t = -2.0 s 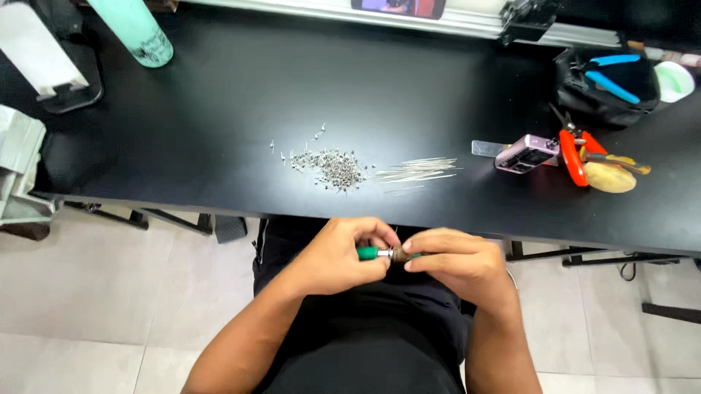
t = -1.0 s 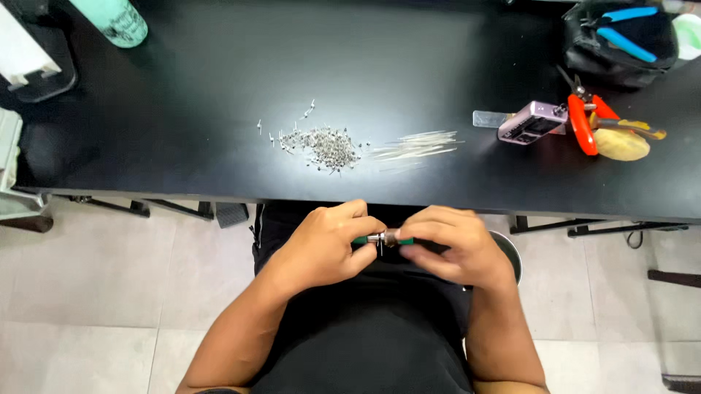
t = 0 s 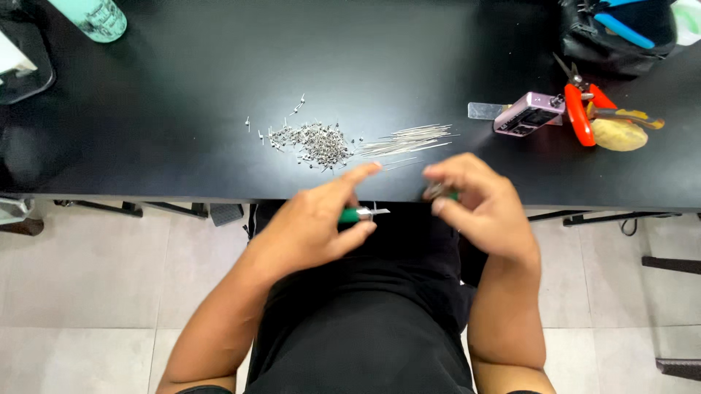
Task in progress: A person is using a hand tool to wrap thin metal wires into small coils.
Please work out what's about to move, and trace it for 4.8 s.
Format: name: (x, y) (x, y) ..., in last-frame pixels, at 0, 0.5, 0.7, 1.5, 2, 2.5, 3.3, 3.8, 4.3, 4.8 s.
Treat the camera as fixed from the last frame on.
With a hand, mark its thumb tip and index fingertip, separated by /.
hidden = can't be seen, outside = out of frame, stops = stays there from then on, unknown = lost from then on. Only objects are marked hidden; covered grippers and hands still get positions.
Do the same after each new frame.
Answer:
green-handled coiling rod: (355, 214) (297, 183) (342, 215) (366, 236) (358, 222) (361, 235) (366, 232) (365, 233) (362, 221) (284, 150)
green and bronze winding cap: (439, 193) hidden hidden hidden (423, 214) (395, 234) (395, 229) (399, 233) (414, 215) hidden
thin metal wire: hidden hidden hidden (397, 230) (375, 200) (384, 219) (379, 241) (380, 237) (380, 219) hidden
left hand: (367, 230)/(377, 167) (331, 180)/(320, 149) (363, 215)/(371, 198) (381, 240)/(401, 223) (371, 234)/(378, 211) (373, 244)/(382, 227) (368, 234)/(376, 232) (368, 234)/(376, 234) (371, 238)/(387, 179) (315, 143)/(294, 116)
right hand: (429, 205)/(426, 177) (412, 138)/(416, 142) (416, 140)/(417, 144) (401, 215)/(401, 211) (418, 222)/(413, 198) (400, 239)/(398, 249) (403, 216)/(394, 220) (395, 238)/(391, 230) (416, 220)/(403, 206) (419, 148)/(415, 131)

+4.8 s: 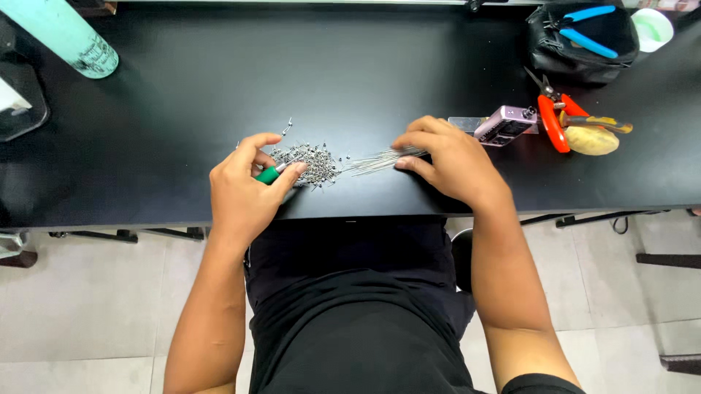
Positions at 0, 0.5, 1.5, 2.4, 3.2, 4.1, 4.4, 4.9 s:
green-handled coiling rod: (271, 174) (277, 196) (359, 251) (352, 255) (356, 253) (351, 244) (288, 187) (339, 232)
green and bronze winding cap: hidden hidden hidden (383, 254) (382, 249) (393, 239) hidden hidden
thin metal wire: hidden hidden (385, 244) hidden (367, 260) (365, 242) hidden hidden
left hand: (300, 165)/(279, 141) (304, 185)/(293, 163) (374, 258)/(391, 241) (366, 264)/(372, 248) (355, 252)/(366, 248) (358, 258)/(366, 208) (310, 180)/(299, 163) (360, 233)/(364, 215)
right hand: (402, 164)/(396, 148) (419, 162)/(421, 166) (393, 221)/(396, 227) (395, 259)/(389, 267) (387, 239)/(382, 242) (396, 243)/(387, 233) (433, 177)/(425, 166) (422, 159)/(423, 162)

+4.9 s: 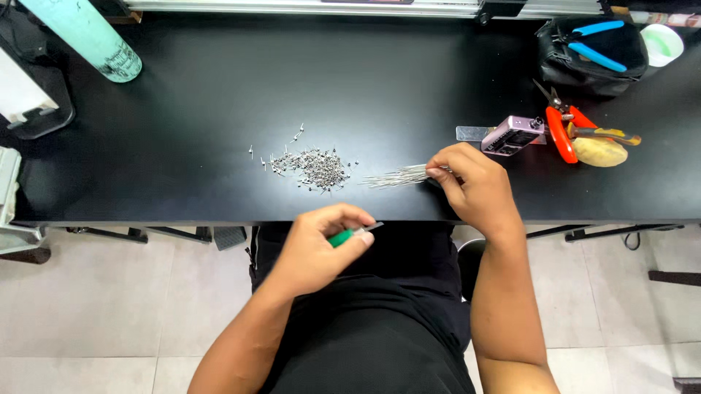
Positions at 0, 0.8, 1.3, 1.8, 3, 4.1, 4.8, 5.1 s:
green-handled coiling rod: (346, 235) (370, 262) (364, 247) (370, 262) (367, 259) (316, 216) (364, 251) (357, 240)
green and bronze winding cap: hidden hidden (415, 244) (401, 261) (393, 257) hidden hidden (418, 239)
thin metal wire: hidden (394, 260) (377, 226) (387, 250) (383, 257) hidden hidden hidden
left hand: (366, 237)/(371, 220) (391, 269)/(404, 258) (378, 257)/(381, 236) (382, 271)/(382, 248) (368, 259)/(389, 235) (340, 213)/(339, 188) (383, 258)/(396, 246) (372, 248)/(376, 227)
right hand: (429, 167)/(430, 170) (394, 252)/(397, 244) (410, 250)/(407, 241) (408, 246)/(416, 277) (398, 250)/(395, 261) (418, 169)/(420, 173) (396, 233)/(398, 233) (416, 247)/(410, 229)

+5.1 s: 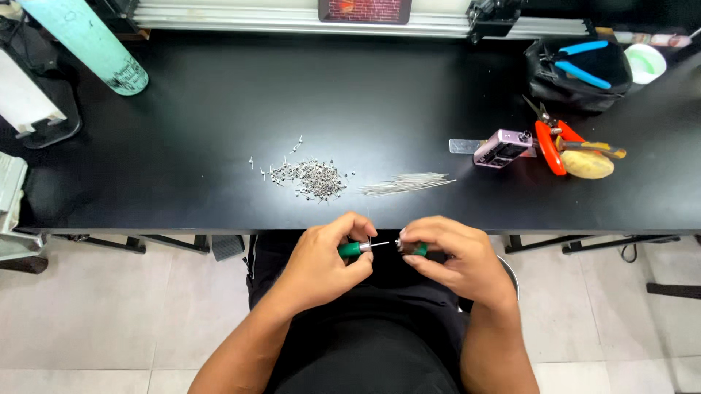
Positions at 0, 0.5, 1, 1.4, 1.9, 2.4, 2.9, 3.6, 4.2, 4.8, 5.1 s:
green-handled coiling rod: (354, 248) (359, 261) (368, 270) (362, 263) (361, 263) (356, 259) (303, 208) (361, 264) (355, 250) (364, 261) (360, 258)
green and bronze winding cap: (412, 247) (389, 258) (395, 269) (390, 262) (387, 258) (395, 255) hidden hidden (403, 245) (394, 260) (387, 257)
thin metal wire: (370, 235) (373, 245) (376, 254) (378, 262) (372, 267) (371, 256) hidden hidden hidden hidden hidden
thin metal wire: hidden hidden hidden hidden hidden hidden hidden (385, 262) (371, 240) (380, 261) (374, 245)
left hand: (368, 256)/(372, 235) (371, 268)/(376, 250) (367, 276)/(380, 262) (362, 265)/(384, 243) (360, 266)/(371, 260) (364, 278)/(375, 221) (332, 200)/(323, 183) (377, 270)/(392, 259) (369, 257)/(370, 239) (367, 267)/(377, 250) (361, 258)/(381, 231)
right hand: (411, 255)/(404, 238) (399, 264)/(394, 276) (399, 244)/(406, 275) (396, 242)/(398, 278) (391, 254)/(385, 251) (394, 258)/(388, 247) (419, 183)/(422, 183) (387, 255)/(390, 249) (401, 250)/(399, 240) (399, 235)/(407, 275) (395, 244)/(398, 265)

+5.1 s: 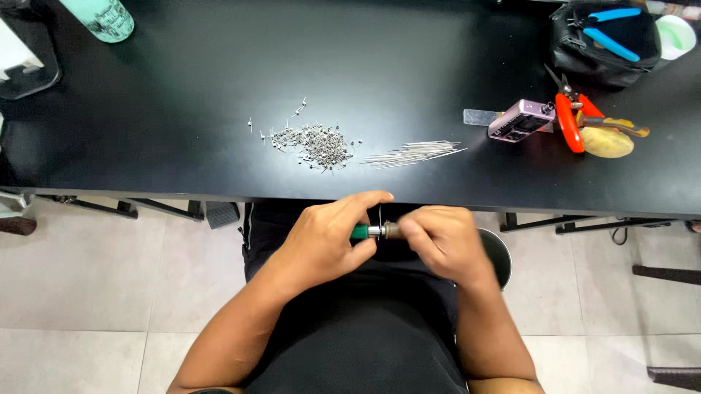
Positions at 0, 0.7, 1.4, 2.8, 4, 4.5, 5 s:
green-handled coiling rod: (365, 231) (361, 232) (271, 151) (255, 146) (257, 148) (259, 151) (314, 186)
green and bronze winding cap: (393, 231) (395, 231) (487, 149) (473, 157) (468, 159) (453, 154) hidden
thin metal wire: (380, 218) (377, 237) hidden hidden hidden hidden hidden
left hand: (366, 231)/(389, 203) (366, 237)/(387, 222) (302, 148)/(289, 135) (281, 135)/(279, 124) (281, 136)/(281, 129) (283, 143)/(283, 132) (339, 185)/(342, 164)
right hand: (402, 217)/(404, 240) (393, 237)/(386, 231) (466, 153)/(464, 134) (454, 156)/(449, 146) (451, 162)/(447, 152) (439, 160)/(440, 146) (430, 151)/(432, 152)

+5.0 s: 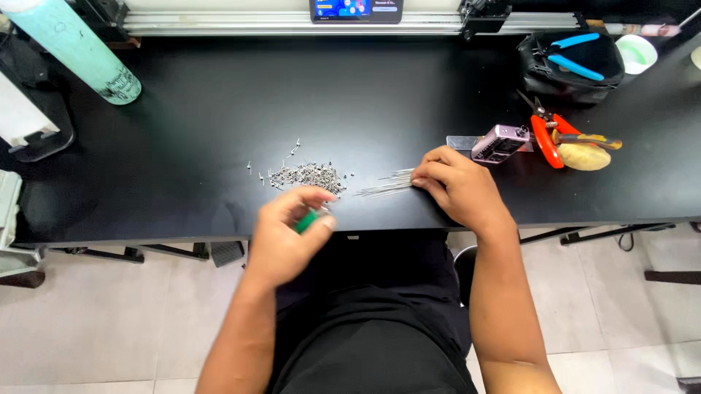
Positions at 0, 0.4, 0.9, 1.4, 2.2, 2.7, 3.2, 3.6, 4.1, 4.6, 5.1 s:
green-handled coiling rod: (308, 220) (355, 247) (353, 273) (348, 265) (360, 271) (358, 273) (360, 270) (361, 269) (276, 194) (331, 242) (352, 253)
green and bronze winding cap: hidden hidden hidden (417, 234) (393, 269) (387, 270) (388, 267) (386, 268) (415, 185) hidden hidden
thin metal wire: hidden hidden (384, 258) (370, 242) (378, 255) (372, 262) (372, 271) (376, 268) hidden hidden hidden
left hand: (331, 218)/(332, 198) (372, 249)/(379, 235) (371, 278)/(384, 265) (363, 270)/(375, 253) (371, 275)/(372, 255) (362, 273)/(378, 244) (360, 272)/(374, 264) (359, 267)/(383, 235) (303, 186)/(271, 157) (351, 241)/(354, 218) (369, 254)/(379, 238)
right hand: (415, 178)/(417, 179) (420, 167)/(422, 171) (387, 244)/(390, 248) (406, 238)/(392, 216) (395, 264)/(393, 266) (393, 256)/(407, 285) (396, 249)/(395, 270) (391, 252)/(394, 288) (402, 196)/(405, 180) (407, 181)/(410, 179) (408, 199)/(411, 206)

